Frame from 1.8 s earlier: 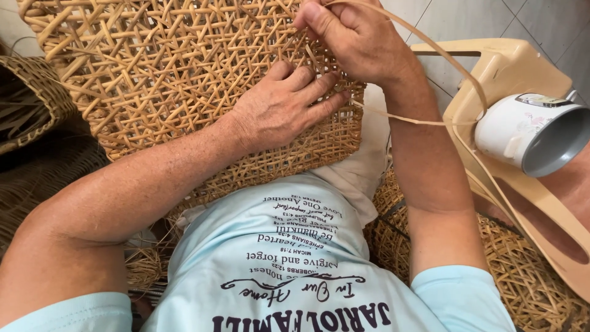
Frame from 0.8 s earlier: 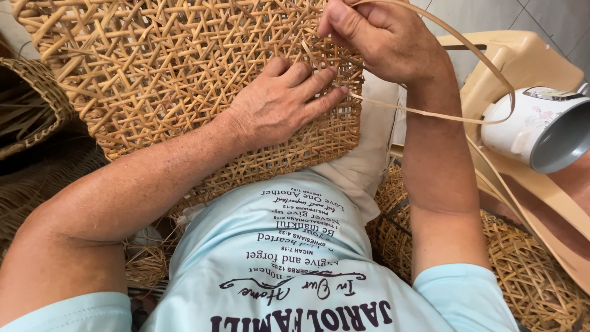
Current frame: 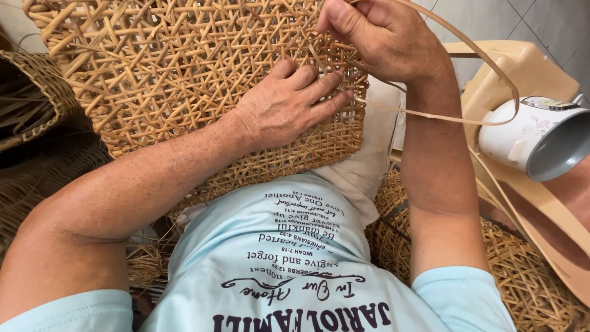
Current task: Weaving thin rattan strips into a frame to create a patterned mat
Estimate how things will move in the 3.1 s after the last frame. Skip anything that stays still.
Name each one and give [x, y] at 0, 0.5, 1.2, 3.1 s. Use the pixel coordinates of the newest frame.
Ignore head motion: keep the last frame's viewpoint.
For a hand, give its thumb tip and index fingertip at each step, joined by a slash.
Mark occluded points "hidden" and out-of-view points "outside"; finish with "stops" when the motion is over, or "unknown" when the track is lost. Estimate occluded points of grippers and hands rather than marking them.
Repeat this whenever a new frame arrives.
thin rattan strip: [513, 92] [527, 67] [520, 97] [335, 83]
right hand: [332, 11]/[325, 31] outside/[315, 9] [356, 3]/[343, 16] [316, 15]/[335, 25]

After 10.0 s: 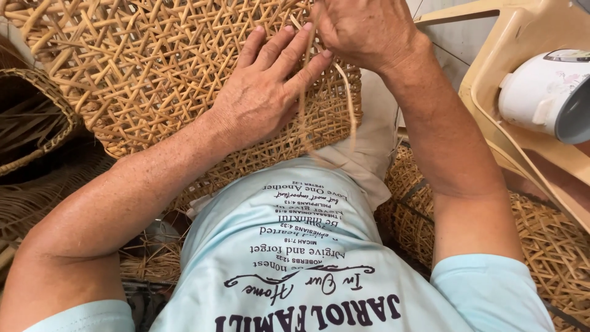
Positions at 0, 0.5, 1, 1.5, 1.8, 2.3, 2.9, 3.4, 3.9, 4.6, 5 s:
thin rattan strip: [313, 157] [387, 115] [408, 126] [403, 156] [422, 135] [400, 179] [403, 180] [424, 124] [279, 192] [201, 113] [198, 111]
left hand: [297, 94]/[325, 49] [299, 95]/[322, 51] [298, 97]/[320, 54] [294, 100]/[321, 57] [296, 101]/[325, 43] [280, 27]/[290, 8] [275, 23]/[276, 20] [280, 36]/[284, 29] [305, 95]/[318, 58] [304, 98]/[324, 60] [302, 92]/[323, 56]
right hand: [323, 2]/[330, 6] [326, 2]/outside [329, 11]/[317, 14] [332, 21]/[322, 20] [339, 17]/[329, 15] [342, 13]/[336, 11] [322, 24]/[311, 3] [334, 42]/[327, 31] [343, 28]/[336, 17] outside/[302, 8] outside/[294, 7]

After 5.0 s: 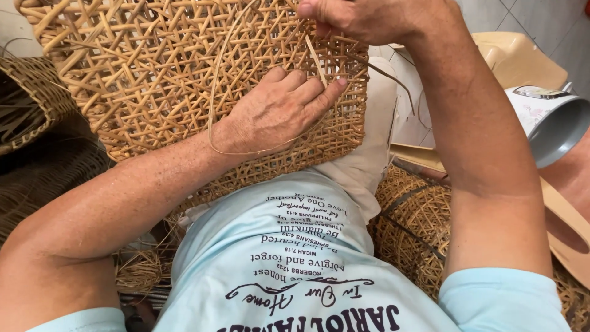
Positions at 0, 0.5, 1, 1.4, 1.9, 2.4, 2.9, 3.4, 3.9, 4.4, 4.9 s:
thin rattan strip: [211, 115] [205, 119] [198, 114] [219, 128] [254, 156] [252, 160] [296, 175] [277, 164] [315, 167] [359, 173] [383, 230]
left hand: [317, 107]/[342, 76] [317, 109]/[339, 69] [316, 110]/[339, 71] [323, 107]/[341, 67] [323, 108]/[341, 73] [326, 110]/[344, 73] [321, 114]/[343, 68] [314, 111]/[342, 78] [313, 116]/[334, 84] [284, 41]/[300, 10] [286, 30]/[296, 8]
right hand: [304, 9]/[316, 27] [286, 0]/[297, 21] [266, 6]/[273, 16] [299, 5]/[308, 23] [326, 16]/[323, 31] [333, 18]/[325, 33] [335, 25]/[325, 28] [336, 29]/[331, 35] [328, 42]/[321, 41] [346, 32]/[345, 24] [342, 42]/[343, 29]

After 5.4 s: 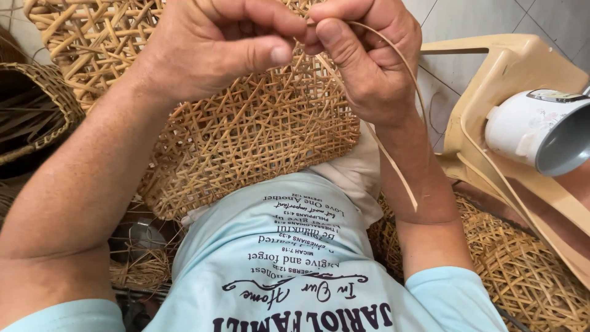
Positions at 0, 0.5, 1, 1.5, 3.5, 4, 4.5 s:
thin rattan strip: [415, 198] [412, 204] [342, 223] [230, 113] hidden hidden [198, 125]
left hand: [286, 58]/[296, 31] [295, 25]/[296, 26] [290, 49]/[285, 48] [289, 50]/[294, 55] [301, 113]/[321, 75] stops
right hand: [321, 29]/[318, 18] [324, 32]/[323, 17] [325, 110]/[329, 89] [333, 102]/[337, 91] unknown

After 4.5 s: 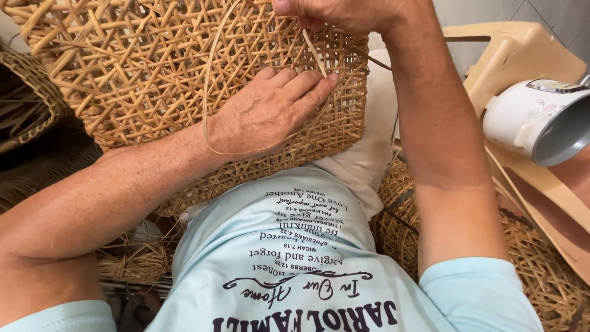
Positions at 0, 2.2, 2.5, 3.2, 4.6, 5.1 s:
thin rattan strip: [205, 124] hidden hidden [249, 159] hidden hidden
left hand: [314, 111]/[333, 73] [314, 114]/[338, 75] [312, 115]/[337, 77] [315, 113]/[337, 77] [310, 112]/[338, 72] [282, 54]/[298, 19]

